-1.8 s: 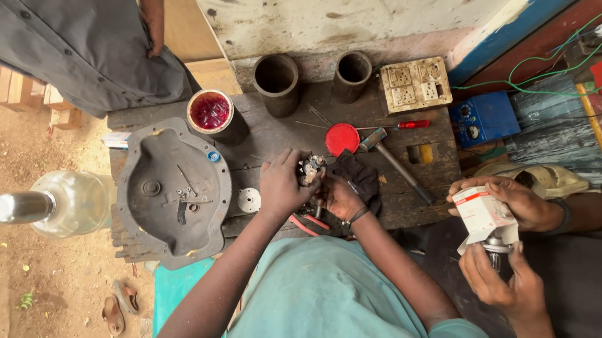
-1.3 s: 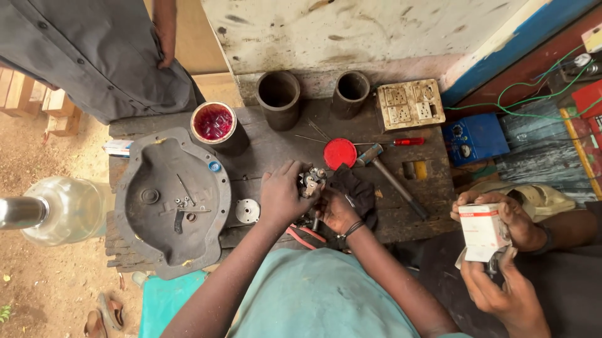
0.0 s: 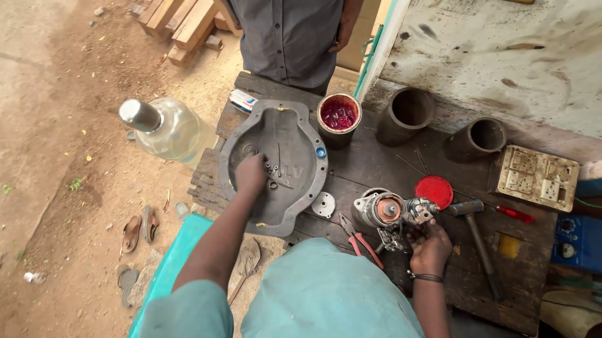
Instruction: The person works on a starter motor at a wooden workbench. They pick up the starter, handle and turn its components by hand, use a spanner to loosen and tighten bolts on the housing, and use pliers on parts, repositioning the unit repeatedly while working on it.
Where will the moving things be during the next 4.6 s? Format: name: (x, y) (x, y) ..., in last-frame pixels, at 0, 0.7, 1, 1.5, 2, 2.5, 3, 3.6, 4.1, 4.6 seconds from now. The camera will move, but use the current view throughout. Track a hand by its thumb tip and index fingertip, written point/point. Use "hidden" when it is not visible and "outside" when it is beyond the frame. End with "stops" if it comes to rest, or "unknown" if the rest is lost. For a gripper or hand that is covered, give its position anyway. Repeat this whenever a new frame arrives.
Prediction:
starter motor: (390, 210) (383, 202) (383, 202) (383, 202) (403, 208) (396, 205) (391, 208) (395, 210) stops
small metal fastener: hidden (295, 157) (407, 241) (430, 222) hidden hidden hidden hidden hidden hidden
left hand: (263, 164)/(268, 158) (299, 160)/(297, 158) (407, 236)/(407, 227) (432, 231)/(431, 215) (431, 218)/(427, 193) (424, 237)/(438, 209) (421, 235)/(433, 207) (421, 236)/(435, 208) (424, 237)/(437, 209) (415, 238)/(432, 211)
right hand: (432, 220)/(426, 220) (439, 236)/(435, 236) (411, 244)/(407, 232) (437, 230)/(429, 223) (399, 199)/(394, 197) (401, 214)/(392, 213) (396, 222)/(388, 217) (400, 213)/(390, 212) (412, 208)/(391, 208) (399, 215)/(392, 212)

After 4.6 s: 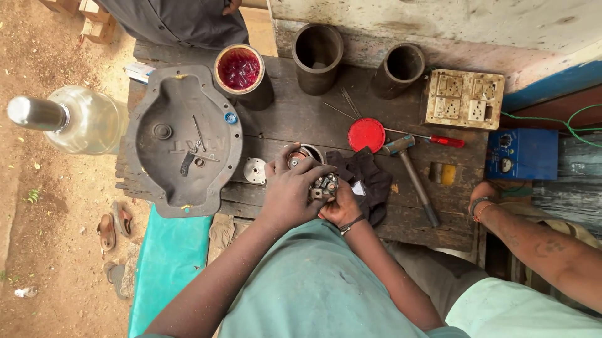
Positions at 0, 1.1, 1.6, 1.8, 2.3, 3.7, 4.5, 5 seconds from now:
starter motor: (311, 174) (311, 174) (312, 175) (311, 173) (311, 174) (310, 176) (286, 170) (287, 175)
left hand: (321, 201)/(332, 170) (317, 201)/(328, 170) (316, 201)/(329, 170) (320, 200)/(329, 169) (319, 203)/(328, 171) (316, 205)/(324, 164) (277, 181)/(263, 145) (293, 194)/(276, 150)
right hand: (329, 173)/(320, 173) (328, 178)/(320, 175) (328, 175)/(319, 174) (331, 174)/(319, 173) (327, 177)/(320, 175) (325, 179)/(321, 170) (300, 187)/(303, 157) (305, 185)/(307, 160)

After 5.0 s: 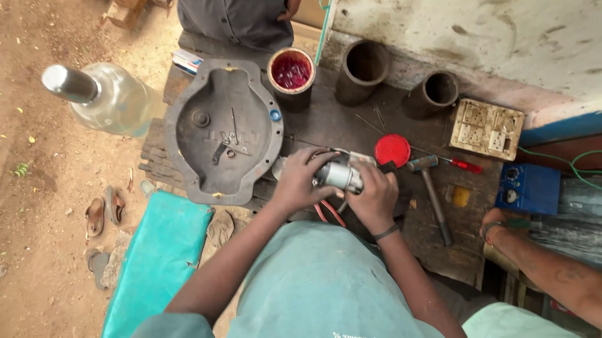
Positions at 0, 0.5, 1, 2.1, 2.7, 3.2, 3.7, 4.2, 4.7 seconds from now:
starter motor: (336, 174) (343, 174) (341, 173) (351, 172) (357, 169) (356, 164) (353, 166) (353, 165) (358, 172)
wooden tool drawer: hidden hidden hidden hidden (305, 225) (302, 238) stops
left hand: (335, 192)/(330, 148) (336, 192)/(343, 159) (340, 195)/(339, 162) (341, 193)/(349, 163) (350, 185)/(357, 157) (348, 175)/(356, 152) (346, 180)/(354, 155) (346, 180)/(352, 155) (352, 181)/(352, 159)
right hand: (343, 188)/(352, 164) (345, 191)/(358, 165) (359, 179)/(360, 173) (355, 229)/(351, 234) (321, 228)/(319, 226) (311, 262)/(313, 276) (333, 263)/(330, 254) (331, 258)/(333, 251) (325, 251)/(328, 250)

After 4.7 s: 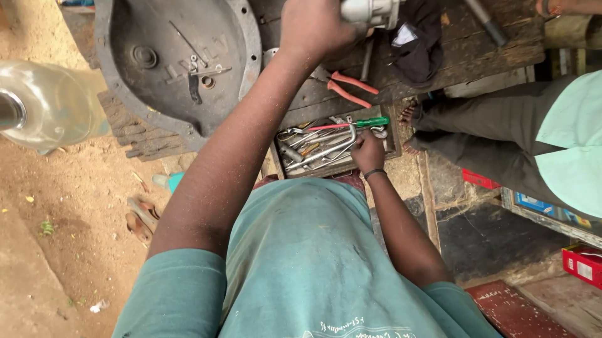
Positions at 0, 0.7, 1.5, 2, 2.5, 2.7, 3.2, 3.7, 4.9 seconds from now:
starter motor: (365, 11) hidden hidden (370, 0) (358, 8) (357, 7) (352, 12) stops
long silver spanner with socket end: hidden hidden (333, 148) (415, 140) (488, 9) outside outside (416, 40) (418, 37)
right hand: (356, 142)/(359, 140) (346, 161)/(348, 152) (350, 158)/(345, 150) (418, 176)/(403, 160) (450, 42)/(440, 45) outside outside (391, 28)/(390, 7) (390, 18)/(390, 8)

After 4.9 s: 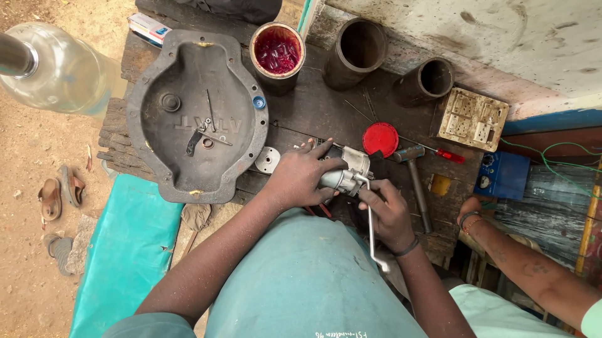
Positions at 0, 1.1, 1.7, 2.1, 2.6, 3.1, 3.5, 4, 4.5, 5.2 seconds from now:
long silver spanner with socket end: (371, 223) (386, 213) (404, 140) (397, 198) (398, 138) (401, 191) (379, 213) (414, 144) (370, 225) (420, 156)
right hand: (360, 197)/(363, 192) (360, 199)/(367, 191) (392, 147)/(381, 166) (373, 185)/(369, 192) (389, 147)/(375, 168) (379, 182)/(371, 189) (360, 192)/(364, 191) (396, 152)/(381, 171) (361, 200)/(361, 196) (397, 162)/(380, 176)

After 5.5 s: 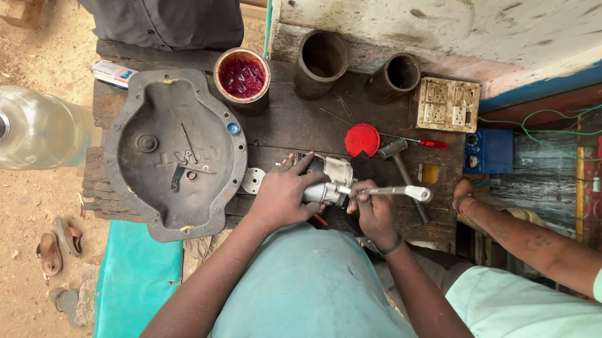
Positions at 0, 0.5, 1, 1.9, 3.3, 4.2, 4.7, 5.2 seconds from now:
long silver spanner with socket end: (384, 192) (386, 153) (364, 228) (379, 139) (369, 207) (394, 173) (376, 150) (380, 183)
right hand: (361, 189)/(353, 198) (377, 158)/(364, 176) (346, 211)/(348, 202) (366, 154)/(356, 173) (348, 199)/(346, 198) (368, 180)/(358, 186) (357, 170)/(350, 184) (356, 187)/(349, 193)

